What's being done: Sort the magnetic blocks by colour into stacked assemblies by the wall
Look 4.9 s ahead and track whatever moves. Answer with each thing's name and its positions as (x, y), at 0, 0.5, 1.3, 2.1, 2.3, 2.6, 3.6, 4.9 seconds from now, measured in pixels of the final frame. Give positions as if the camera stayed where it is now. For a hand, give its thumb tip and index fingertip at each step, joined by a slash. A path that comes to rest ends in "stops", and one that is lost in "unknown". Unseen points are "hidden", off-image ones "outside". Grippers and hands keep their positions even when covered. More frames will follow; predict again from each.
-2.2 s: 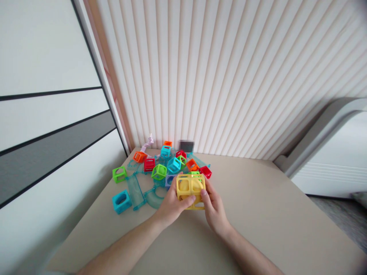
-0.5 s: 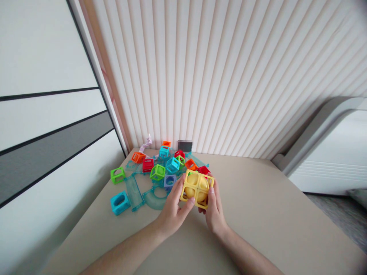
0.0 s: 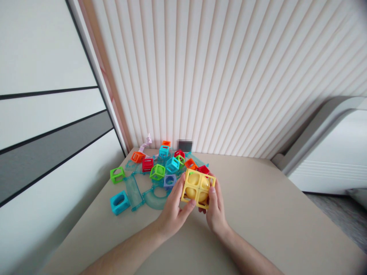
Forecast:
left hand: (192, 200)/(184, 175) (194, 199)/(185, 175) (194, 199)/(184, 174) (194, 205)/(185, 175) (193, 204)/(184, 175) (191, 201)/(182, 176) (198, 205)/(183, 178) (195, 202)/(186, 184)

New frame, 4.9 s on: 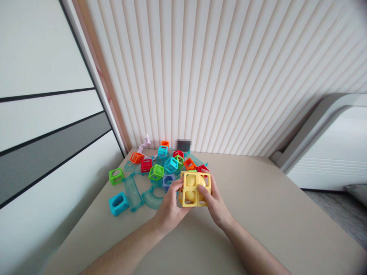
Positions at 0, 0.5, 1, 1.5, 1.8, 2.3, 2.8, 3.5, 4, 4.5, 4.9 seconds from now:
yellow four-cube magnetic block assembly: (196, 189) (196, 188) (196, 189) (196, 188) (198, 185) (210, 176) (260, 157) (262, 154) (259, 151) stops
left hand: (194, 201)/(185, 184) (193, 200)/(185, 184) (193, 200)/(186, 186) (192, 198)/(185, 181) (184, 195)/(191, 185) (189, 200)/(197, 187) (195, 209)/(203, 209) (197, 211)/(204, 214) stops
right hand: (201, 183)/(201, 172) (200, 185)/(203, 173) (198, 187)/(203, 173) (199, 184)/(206, 168) (192, 191)/(202, 169) (198, 184)/(220, 164) (245, 158)/(270, 154) (249, 158)/(270, 156) (248, 154)/(265, 152) (251, 155)/(270, 154) (250, 155)/(271, 155)

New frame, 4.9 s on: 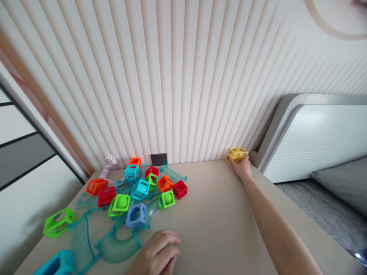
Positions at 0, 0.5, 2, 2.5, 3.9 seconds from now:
green magnetic cube: (166, 199) (166, 199) (171, 208) (158, 230) (155, 233)
left hand: (169, 252)/(179, 256) (170, 257)/(179, 260) (162, 238)/(164, 221) (163, 240)/(158, 214) (155, 228)/(155, 226)
right hand: (229, 159)/(247, 155) (236, 164)/(245, 162) (167, 220)/(169, 202) (162, 238)/(155, 214) (169, 218)/(157, 211)

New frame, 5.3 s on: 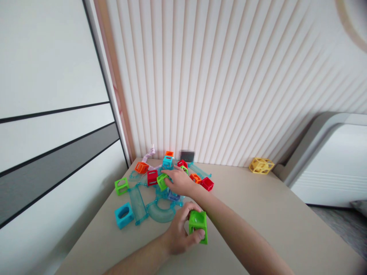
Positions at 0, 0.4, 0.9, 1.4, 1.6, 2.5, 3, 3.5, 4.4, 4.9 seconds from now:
green magnetic cube: (198, 226) (198, 225) (191, 209) (192, 209) (196, 213) (196, 215) (196, 215) (196, 211) (201, 213) (202, 213)
green magnetic cube: (163, 181) (166, 178) (172, 173) (198, 177) (211, 191) (215, 203) (211, 202) (210, 200) (214, 198) (215, 199)
left hand: (203, 232)/(200, 214) (204, 231)/(200, 212) (191, 208)/(190, 198) (189, 203)/(191, 194) (197, 209)/(195, 197) (199, 210)/(197, 197) (198, 208)/(197, 196) (198, 212)/(192, 192) (124, 191)/(120, 180) (129, 185)/(123, 184)
right hand: (165, 179)/(160, 172) (171, 176)/(161, 172) (178, 169)/(167, 166) (198, 170)/(193, 166) (211, 185)/(207, 181) (213, 197)/(210, 197) (212, 194)/(205, 187) (204, 211)/(210, 184) (208, 207)/(213, 184) (209, 206)/(212, 183)

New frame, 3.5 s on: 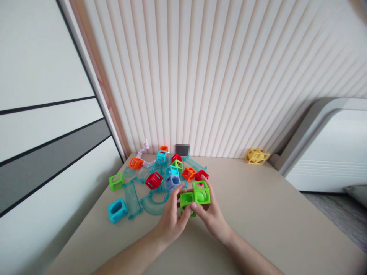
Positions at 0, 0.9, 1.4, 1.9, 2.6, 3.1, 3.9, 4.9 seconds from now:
green magnetic cube: (188, 203) (192, 205) (193, 205) (194, 205) (193, 207) (193, 207) (197, 204) (195, 211)
green magnetic cube: (116, 182) (116, 181) (116, 180) (116, 176) (118, 178) (115, 169) (181, 189) (187, 194)
left hand: (189, 204)/(184, 185) (117, 187)/(114, 176) (122, 181)/(117, 180) (123, 178)/(116, 175) (121, 181)/(115, 180) (124, 169)/(113, 164) (181, 194)/(180, 180) (185, 195)/(185, 185)
right hand: (194, 203)/(202, 176) (198, 199)/(205, 176) stops

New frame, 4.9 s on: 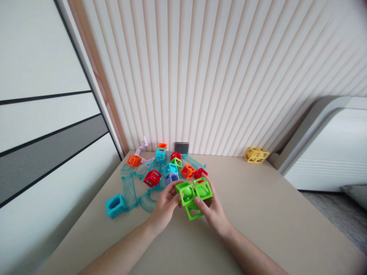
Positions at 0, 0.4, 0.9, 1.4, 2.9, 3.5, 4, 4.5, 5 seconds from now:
green magnetic cube: (194, 209) (196, 204) (197, 201) (195, 206) (183, 202) (185, 204) (187, 206) (188, 210) (189, 211)
green magnetic cube: (186, 192) (180, 189) (182, 188) hidden (182, 185) (183, 187) (186, 189) (188, 192) (189, 193)
left hand: (184, 193)/(184, 183) (178, 188)/(180, 179) (175, 187)/(175, 179) unknown
right hand: (197, 197)/(201, 176) (201, 190)/(200, 180) (202, 189)/(205, 173) (198, 194)/(197, 183) (202, 187)/(203, 176) (198, 190)/(199, 179) (197, 193)/(200, 178) (195, 197)/(199, 180) (198, 195)/(200, 184)

